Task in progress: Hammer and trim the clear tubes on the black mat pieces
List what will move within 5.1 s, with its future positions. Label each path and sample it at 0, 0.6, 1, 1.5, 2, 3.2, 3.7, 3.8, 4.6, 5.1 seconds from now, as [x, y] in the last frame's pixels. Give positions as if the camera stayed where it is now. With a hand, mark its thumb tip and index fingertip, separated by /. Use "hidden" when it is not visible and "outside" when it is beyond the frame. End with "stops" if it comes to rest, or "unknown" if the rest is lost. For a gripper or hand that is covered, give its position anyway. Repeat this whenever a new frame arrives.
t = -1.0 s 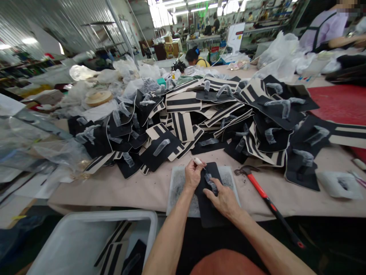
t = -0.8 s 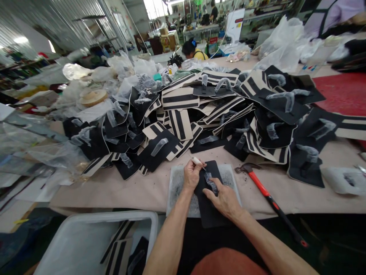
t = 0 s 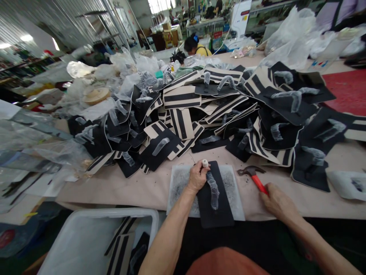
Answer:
red and black claw hammer: [270, 199] [256, 181] [257, 183] [262, 182] [264, 194] stops
white-handled punch tool: [205, 164] [205, 168] [205, 169] [206, 166] [205, 166] hidden hidden [179, 170] [182, 170] [197, 162]
black mat piece with striped back and clear-wrapped handle: [214, 195] [214, 195] [214, 195] [214, 195] [214, 197] [111, 229] hidden hidden hidden hidden
black mat piece with striped back and clear-wrapped handle: [160, 148] [160, 148] [160, 148] [160, 148] [160, 148] [160, 148] [177, 166] [182, 171] [214, 202] [214, 196]
right hand: [261, 191]/[263, 193] [227, 169]/[233, 174] [230, 170]/[235, 176] [247, 172]/[250, 183] [219, 185]/[209, 175] [149, 199]/[145, 187] unknown

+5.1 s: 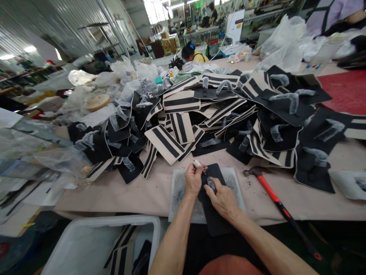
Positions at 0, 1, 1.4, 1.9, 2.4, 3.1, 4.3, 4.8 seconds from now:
red and black claw hammer: [278, 203] [278, 203] [280, 203] [261, 175] [259, 182] [273, 194] [275, 202] [275, 202]
white-handled punch tool: [198, 165] [204, 168] [207, 169] [208, 168] [208, 172] [207, 170] [175, 155] [196, 164]
black mat piece with striped back and clear-wrapped handle: [217, 200] [219, 199] [220, 201] [220, 201] [220, 201] [220, 201] [208, 184] [217, 199]
left hand: [201, 165]/[201, 165] [208, 169]/[208, 168] [209, 172]/[211, 170] [210, 173]/[212, 171] [209, 172]/[211, 171] [210, 175]/[211, 165] [177, 154]/[178, 147] [200, 164]/[198, 162]
right hand: [207, 185]/[209, 179] [212, 187]/[212, 180] [271, 194]/[274, 196] [246, 171]/[248, 178] [232, 174]/[238, 180] [260, 185]/[258, 186] [222, 179]/[219, 176] [210, 197]/[214, 181]

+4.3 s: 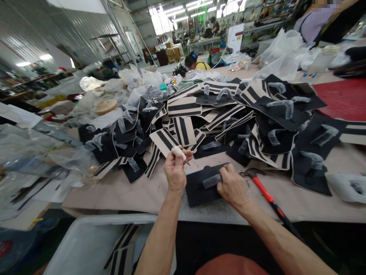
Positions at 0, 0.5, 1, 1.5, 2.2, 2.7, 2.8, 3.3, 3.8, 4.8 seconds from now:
red and black claw hammer: [272, 204] [272, 204] [272, 204] [272, 204] [263, 200] [253, 174] [257, 180] [257, 180] [258, 192] [258, 192]
white-handled punch tool: [179, 154] [197, 164] [201, 167] [203, 170] [208, 170] [208, 170] [209, 173] [208, 171] [207, 172] [183, 175]
black mat piece with striped back and clear-wrapped handle: [208, 184] [217, 199] [218, 199] [217, 199] [219, 200] [219, 200] [219, 200] [219, 200] [217, 202] [212, 165]
left hand: [181, 152]/[181, 148] [201, 165]/[200, 163] [205, 167]/[204, 166] [209, 171]/[207, 170] [211, 173]/[212, 171] [211, 174]/[212, 171] [211, 174]/[212, 172] [211, 175]/[212, 172] [209, 177]/[213, 169] [187, 175]/[188, 178]
right hand: [221, 179]/[219, 176] [210, 197]/[214, 182] [209, 194]/[215, 181] [220, 197]/[222, 183] [251, 180]/[251, 187] [235, 165]/[237, 170] [231, 173]/[238, 178] [241, 174]/[247, 185] [222, 188]/[215, 179] [216, 155]/[217, 153]

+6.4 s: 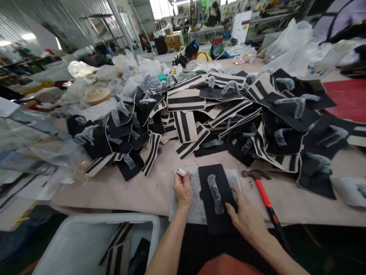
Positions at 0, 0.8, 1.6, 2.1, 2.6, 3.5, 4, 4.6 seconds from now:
red and black claw hammer: [267, 203] [267, 203] [267, 203] [267, 203] [268, 209] [257, 179] [263, 181] [278, 204]
white-handled punch tool: [182, 173] [199, 164] [202, 161] [206, 164] [208, 165] [208, 168] [208, 165] [205, 167]
left hand: [187, 173]/[187, 174] [204, 163]/[202, 163] [206, 161]/[204, 161] [209, 165]/[209, 164] [210, 170]/[213, 167] [210, 170]/[212, 168] stops
right hand: [230, 203]/[232, 190] [202, 186]/[206, 176] [215, 184]/[210, 179] [214, 191]/[213, 177] [262, 200]/[265, 202] [231, 170]/[237, 176] [247, 172]/[253, 184] [212, 186]/[204, 177]

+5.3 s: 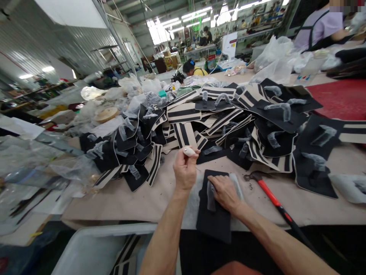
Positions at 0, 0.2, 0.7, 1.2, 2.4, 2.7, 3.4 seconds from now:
red and black claw hammer: [276, 202] [276, 202] [276, 202] [276, 202] [281, 208] [266, 204] [246, 184]
white-handled punch tool: [189, 152] [183, 166] [199, 169] [202, 170] [210, 173] [210, 173] [210, 176]
black mat piece with striped back and clear-wrapped handle: [215, 205] [209, 181] [219, 202] [219, 202] [220, 205] stops
left hand: [196, 155]/[194, 151] [189, 166]/[187, 165] [203, 169]/[202, 168] [206, 170]/[205, 170] [212, 176]/[214, 174] stops
right hand: [216, 186]/[208, 180] [225, 184]/[222, 180] [216, 203]/[214, 191] [214, 201]/[214, 194] [272, 200]/[276, 202] [255, 186]/[258, 196] [232, 173]/[239, 180]

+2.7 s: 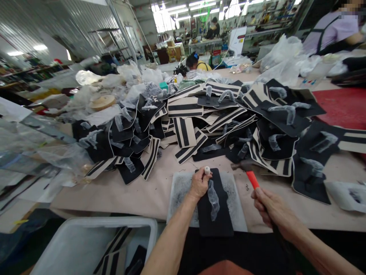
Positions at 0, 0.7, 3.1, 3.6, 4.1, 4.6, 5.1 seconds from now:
red and black claw hammer: [264, 206] [251, 186] [270, 204] stops
white-handled punch tool: [207, 170] [208, 173] [182, 171] [183, 171] [182, 171] [203, 166] [204, 168]
black mat piece with striped back and clear-wrapped handle: [192, 147] [192, 147] [192, 147] [186, 149] [215, 201] [220, 205] [219, 204]
left hand: [209, 175]/[211, 173] [209, 175]/[211, 172] [188, 171]/[188, 173] [187, 171]/[187, 174] [186, 170]/[185, 172] [208, 167]/[206, 166] [209, 169]/[207, 169]
right hand: [253, 187]/[254, 197] [232, 173]/[238, 180] [179, 163]/[179, 160] [190, 144]/[192, 146] [231, 197]/[219, 193] [231, 203]/[221, 200] [232, 203]/[221, 200]

